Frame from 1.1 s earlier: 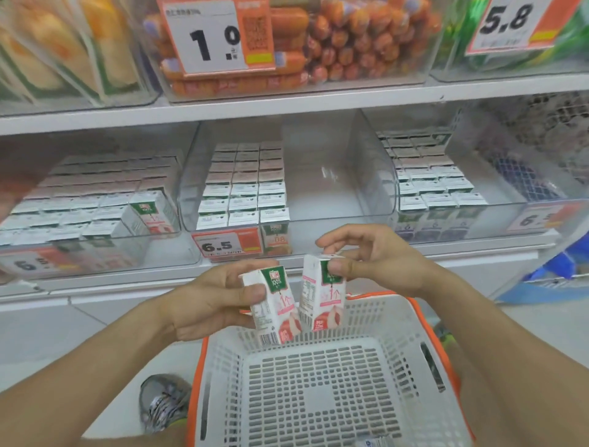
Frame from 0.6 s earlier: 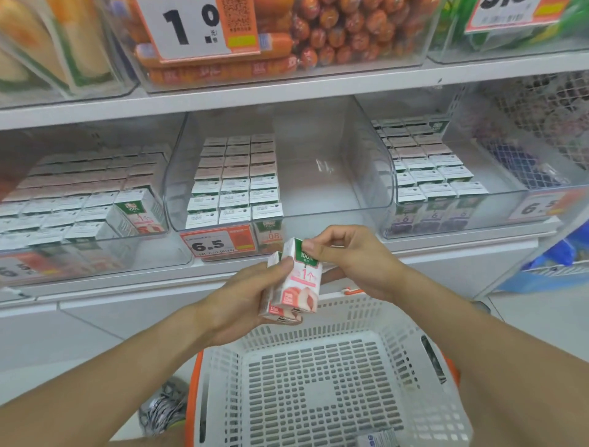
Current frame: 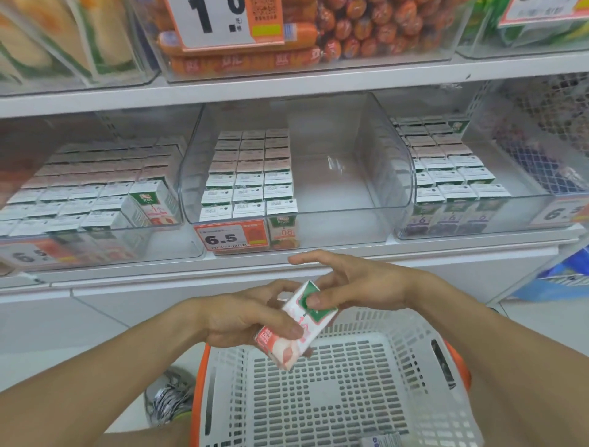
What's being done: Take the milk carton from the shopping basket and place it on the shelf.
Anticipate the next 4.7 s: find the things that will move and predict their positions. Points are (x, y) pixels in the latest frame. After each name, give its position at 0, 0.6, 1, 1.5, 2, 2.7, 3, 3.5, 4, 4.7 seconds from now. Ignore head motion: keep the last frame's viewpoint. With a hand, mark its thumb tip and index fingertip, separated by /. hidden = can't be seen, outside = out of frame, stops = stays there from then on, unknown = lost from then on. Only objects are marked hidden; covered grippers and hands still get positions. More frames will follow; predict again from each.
white and pink peach drink carton: (265, 293) (243, 288) (103, 186) hidden hidden hidden hidden hidden hidden hidden
white and pink peach drink carton: (296, 324) (268, 306) (142, 217) (147, 219) (149, 234) (143, 234) stops
white and purple drink carton: (381, 441) (381, 441) (381, 441) (381, 441) (381, 441) (381, 441) (372, 445) (322, 389) (331, 343) (574, 131)
left hand: (298, 342)/(316, 298) (260, 307)/(260, 271) (117, 240)/(96, 202) (138, 241)/(106, 210) (136, 243)/(106, 212) (317, 389)/(317, 388) outside/(342, 430) (320, 374)/(318, 379) (339, 315)/(330, 304) (459, 207)/(425, 140)
right hand: (309, 305)/(289, 267) (274, 311)/(268, 278) (136, 233)/(133, 183) (123, 223)/(114, 188) (132, 211)/(125, 207) (371, 412)/(369, 397) outside/(381, 430) (329, 387)/(331, 403) (341, 335)/(332, 298) (566, 149)/outside

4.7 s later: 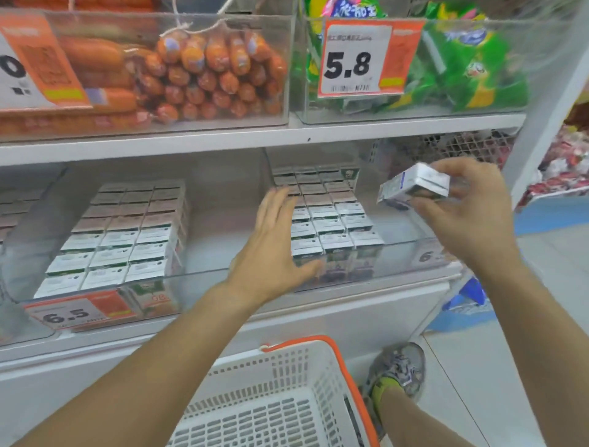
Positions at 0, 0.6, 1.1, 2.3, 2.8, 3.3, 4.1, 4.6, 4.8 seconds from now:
white and purple drink carton: (414, 185) (356, 176) (354, 178) (352, 183) (352, 183) hidden hidden hidden hidden
left hand: (330, 259)/(296, 193) (324, 261)/(303, 193) (327, 260)/(307, 190) (321, 258)/(294, 190) (99, 314)/(20, 240) (81, 308)/outside (77, 306)/outside outside outside
right hand: (413, 200)/(427, 171) (351, 188)/(358, 162) (345, 175)/(354, 165) (338, 220)/(356, 194) (127, 238)/(169, 212) (134, 206)/(182, 174) (128, 194)/(155, 173) outside outside

